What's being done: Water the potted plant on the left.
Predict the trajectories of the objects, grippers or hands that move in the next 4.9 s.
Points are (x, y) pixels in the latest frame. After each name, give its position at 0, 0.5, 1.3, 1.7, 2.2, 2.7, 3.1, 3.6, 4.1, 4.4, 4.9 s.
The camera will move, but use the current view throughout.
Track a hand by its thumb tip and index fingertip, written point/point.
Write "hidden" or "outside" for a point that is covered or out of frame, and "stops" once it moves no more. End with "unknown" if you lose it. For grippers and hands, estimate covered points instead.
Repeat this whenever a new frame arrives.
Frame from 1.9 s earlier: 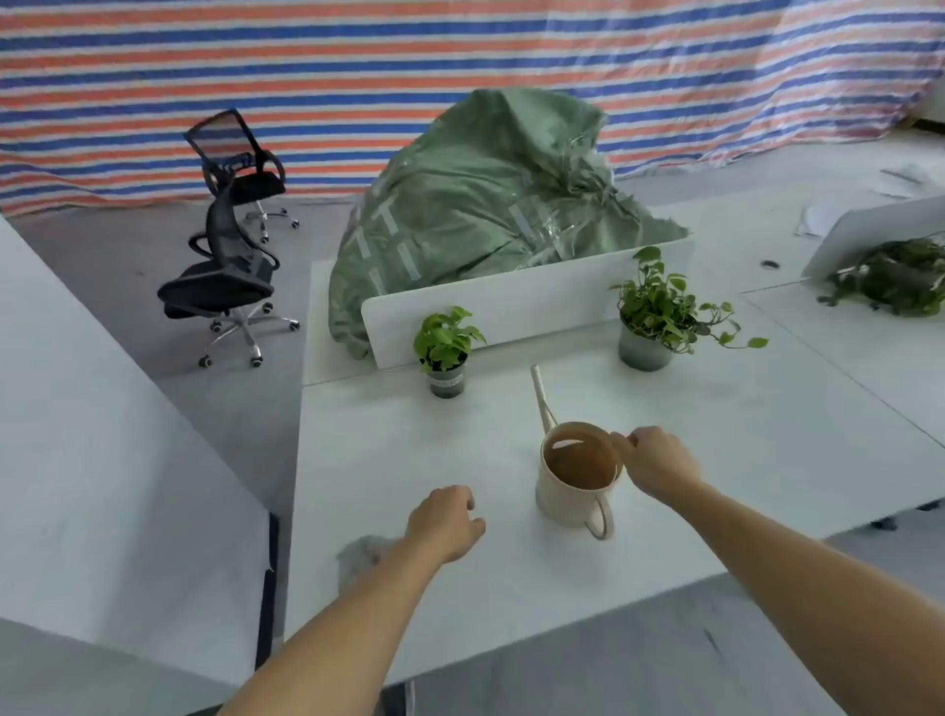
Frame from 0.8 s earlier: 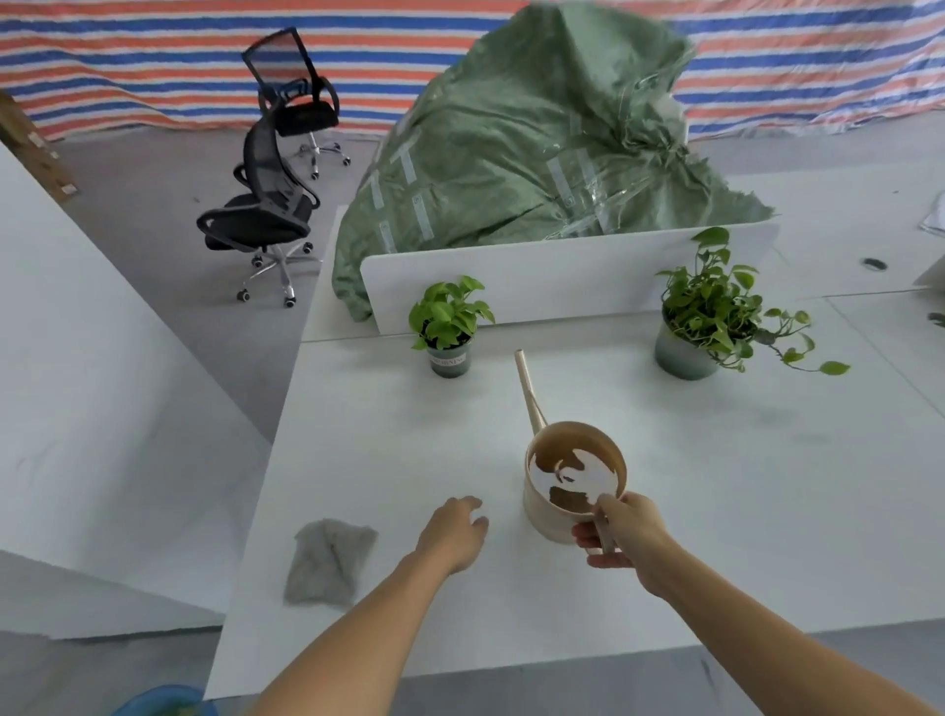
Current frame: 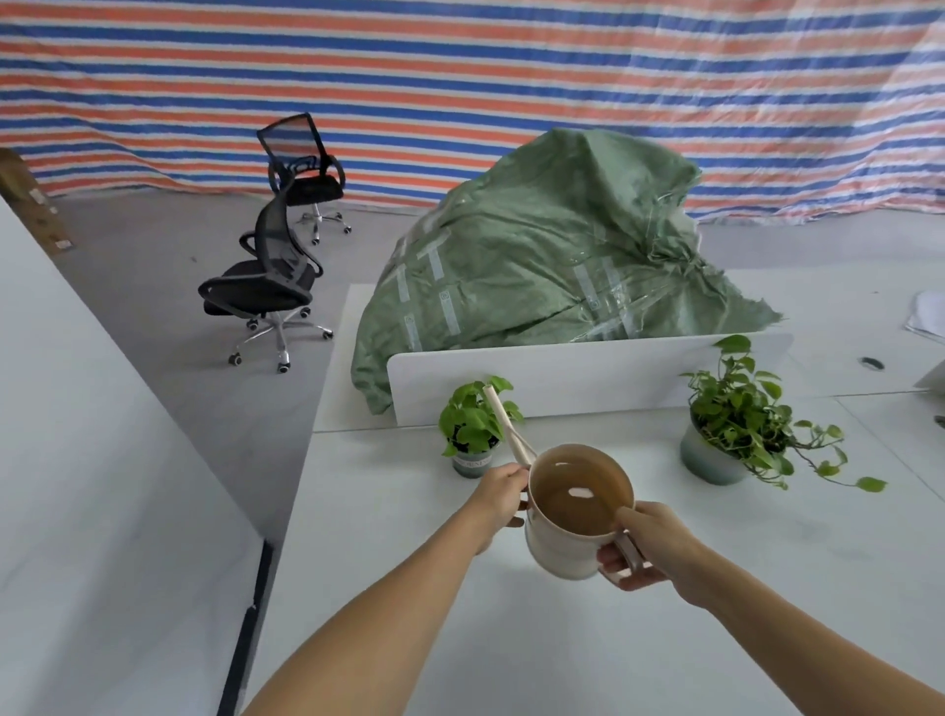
beige watering can: (577, 509) (573, 494) (582, 494) (579, 481) (580, 494) (591, 488) (583, 481) (586, 493) (593, 488) (587, 484) (587, 502)
left hand: (525, 470)/(543, 478) (524, 459)/(542, 466) (531, 459)/(550, 462) (529, 448)/(547, 455) (530, 458)/(545, 463) (540, 452)/(556, 455) (533, 446)/(548, 448) (533, 459)/(548, 459) (542, 453)/(556, 454) (535, 451)/(551, 455) (535, 469)/(550, 468)
right hand: (622, 526)/(606, 535) (614, 501)/(598, 512) (624, 498)/(610, 511) (620, 483)/(610, 498) (620, 496)/(609, 509) (631, 489)/(619, 503) (624, 481)/(612, 496) (626, 493)/(617, 508) (632, 488)/(625, 504) (623, 485)/(619, 500) (630, 506)/(618, 520)

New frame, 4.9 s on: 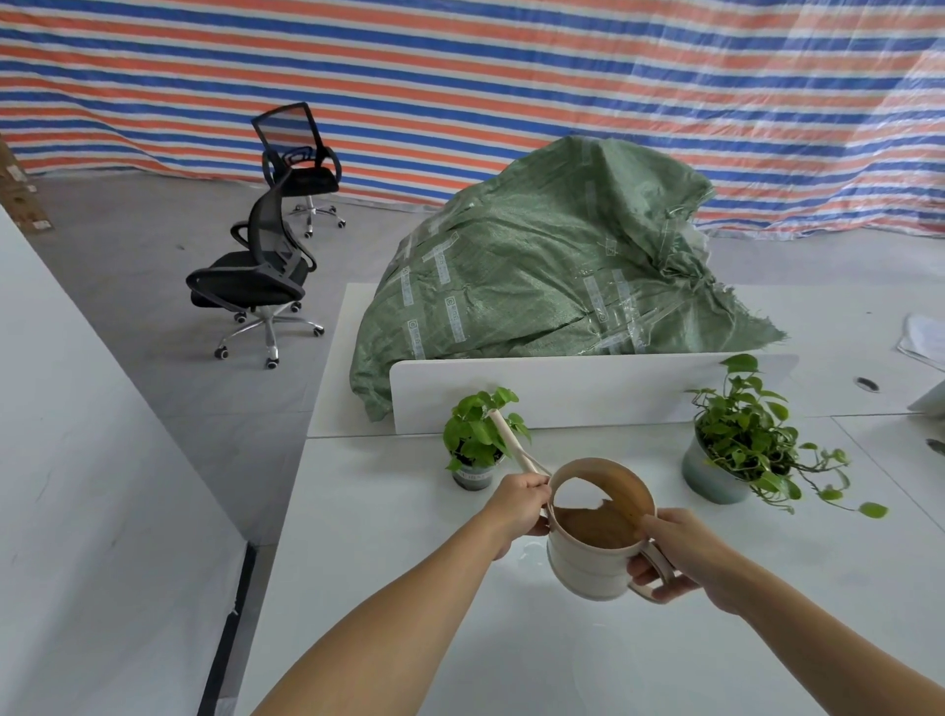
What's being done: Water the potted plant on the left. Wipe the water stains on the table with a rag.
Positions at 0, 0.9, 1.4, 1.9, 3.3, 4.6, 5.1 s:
beige watering can: (598, 526) (747, 608) (771, 616) (779, 620) stops
gray rag: hidden outside outside outside (470, 640) (621, 694) (570, 658)
left hand: (546, 490)/(561, 489) (647, 651)/(655, 659) outside/(674, 709) (642, 706)/(618, 676) (439, 658)/(426, 660) (463, 676)/(439, 629) (437, 654)/(405, 619)
right hand: (646, 535)/(632, 548) (829, 659)/(806, 653) (876, 676)/(852, 672) (801, 592)/(799, 562) (505, 622)/(507, 621) outside/(593, 675) outside/(522, 676)

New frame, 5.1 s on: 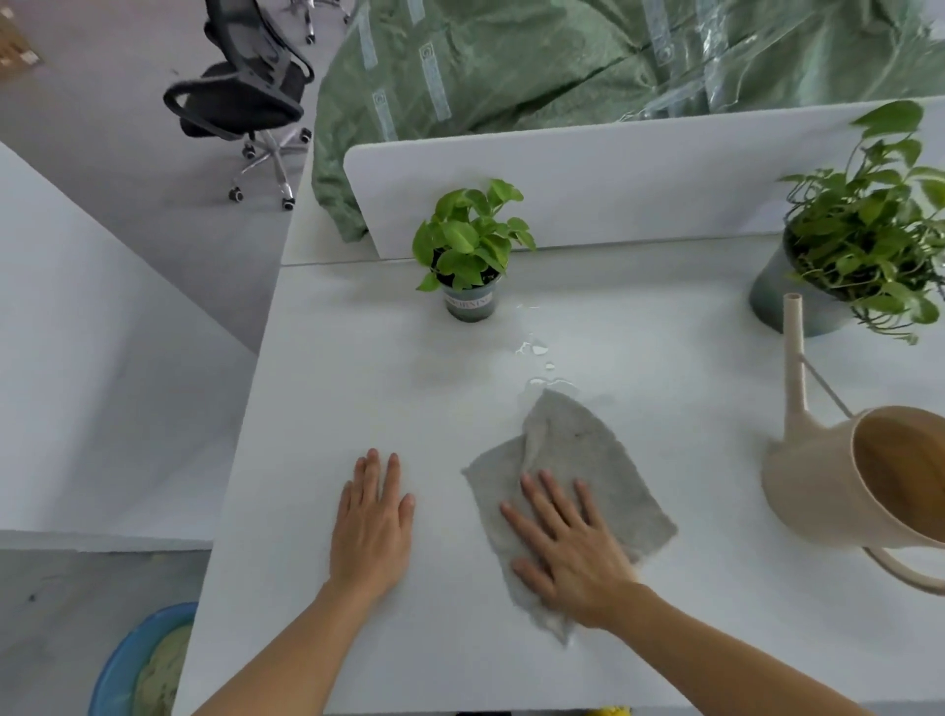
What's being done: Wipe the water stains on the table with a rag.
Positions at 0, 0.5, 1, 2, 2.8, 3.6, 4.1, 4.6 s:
gray rag: (569, 495) (605, 375) (594, 331) (577, 300) (621, 292) (548, 337) (547, 347) (603, 407)
left hand: (408, 487)/(383, 452) (372, 469)/(342, 445) (371, 468)/(343, 445) (378, 442)/(345, 427) stops
right hand: (516, 559)/(512, 508) (536, 382)/(567, 347) (559, 345)/(576, 309) (533, 283)/(566, 261) (577, 271)/(610, 256) (510, 362)/(509, 323) (497, 342)/(523, 311) (553, 377)/(596, 359)

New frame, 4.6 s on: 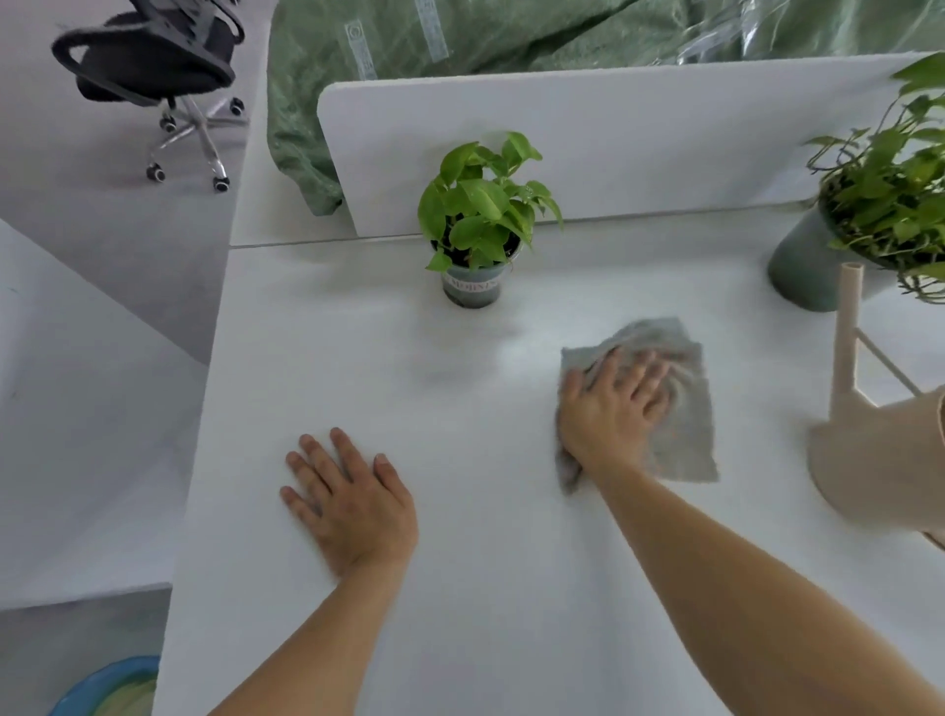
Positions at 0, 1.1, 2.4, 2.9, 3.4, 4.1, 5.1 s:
gray rag: (641, 402) (507, 576) (393, 360) (414, 357) (414, 357) (469, 295) (350, 297)
small potted plant with labeled pot: (478, 221) (478, 221) (478, 221) (478, 221) (555, 226) (563, 220) (563, 220)
left hand: (371, 463)/(330, 442) (435, 529)/(434, 487) (445, 391)/(426, 357) (385, 189)/(416, 205) (476, 225)/(506, 255) (494, 316)/(481, 287) (400, 294)/(364, 279)
right hand: (580, 371)/(624, 347) (575, 447)/(572, 420) (655, 411)/(668, 374) (504, 310)/(512, 281) (599, 293)/(574, 261) (628, 327)/(633, 298) (627, 328)/(633, 298)

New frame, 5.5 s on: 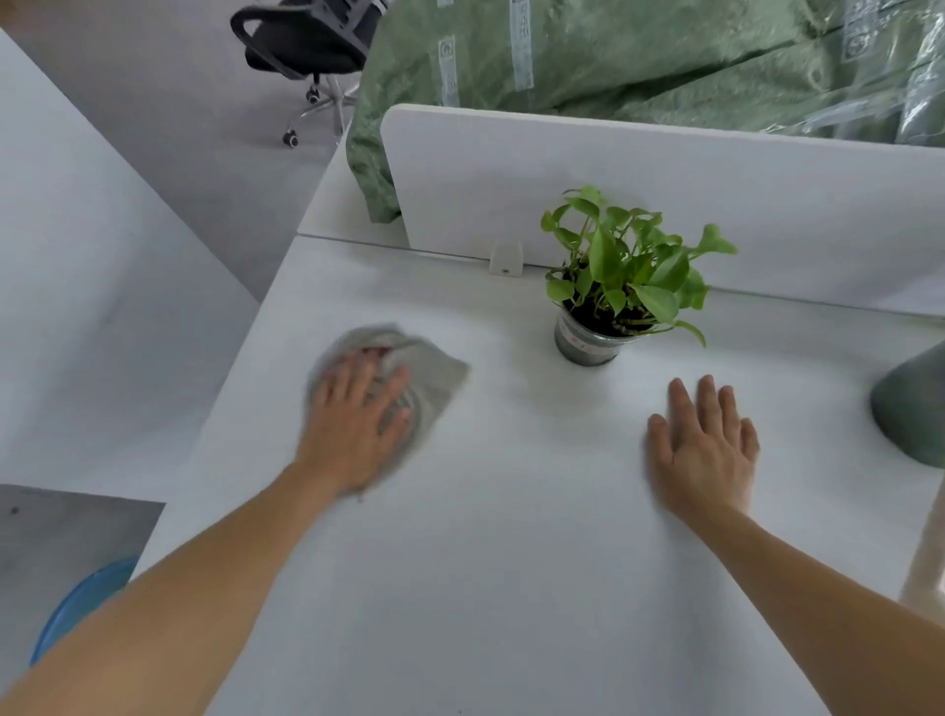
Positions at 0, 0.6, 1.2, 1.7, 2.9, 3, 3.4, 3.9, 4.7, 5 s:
gray rag: (387, 399) (388, 458) (451, 575) (592, 635) (669, 458) (655, 508) (675, 553) (702, 402) (693, 640) (722, 658)
left hand: (399, 404)/(396, 368) (410, 476)/(405, 430) (396, 537)/(410, 504) (375, 489)/(382, 458) (448, 460)/(434, 421) (450, 460)/(439, 417) (461, 499)/(411, 426) (472, 512)/(414, 422) (524, 675)/(500, 698) (696, 713)/outside
right hand: (664, 419)/(682, 383) (708, 475)/(723, 433) (627, 487)/(657, 447) (550, 666)/(556, 595) (614, 468)/(611, 426) (606, 542)/(601, 495) (626, 585)/(632, 524) (638, 387)/(661, 350) outside/(759, 698) outside

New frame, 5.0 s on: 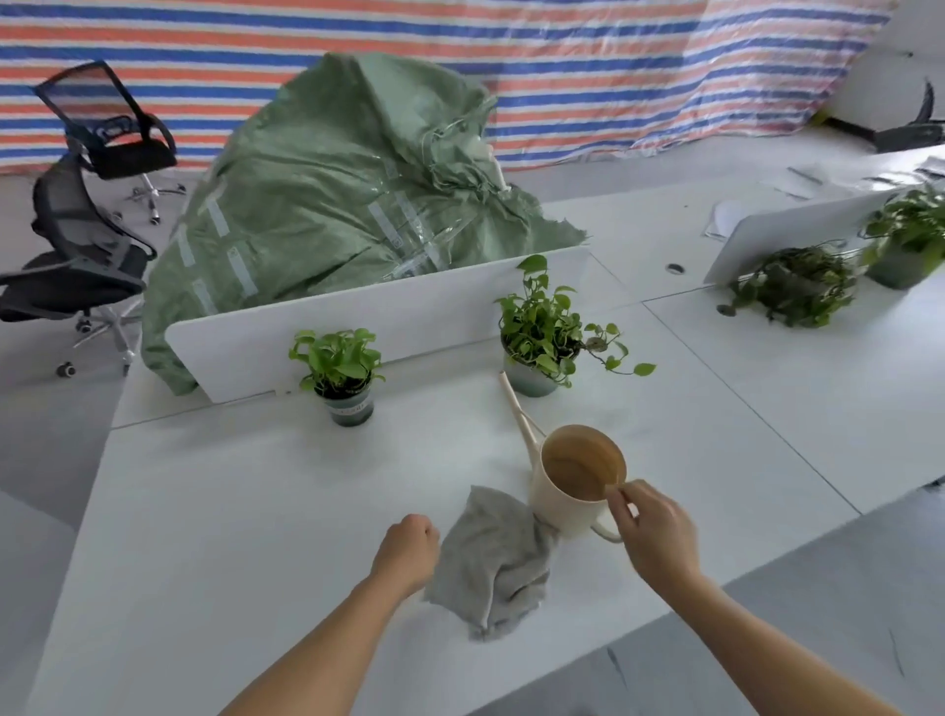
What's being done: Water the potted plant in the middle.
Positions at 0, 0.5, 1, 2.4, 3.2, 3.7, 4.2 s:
beige watering can: (576, 478) (574, 479) (604, 463) (648, 365) (669, 367) (656, 375) (678, 383)
left hand: (424, 534)/(426, 553) (547, 462)/(566, 464) (577, 446)/(581, 450) (611, 335)/(620, 343) (628, 338)/(638, 344) (615, 345)/(622, 351) (634, 354)/(642, 359)
right hand: (613, 488)/(610, 507) (613, 480)/(610, 482) (666, 465)/(655, 474) (705, 345)/(693, 361) (726, 344)/(716, 360) (714, 350)/(703, 369) (733, 356)/(725, 376)

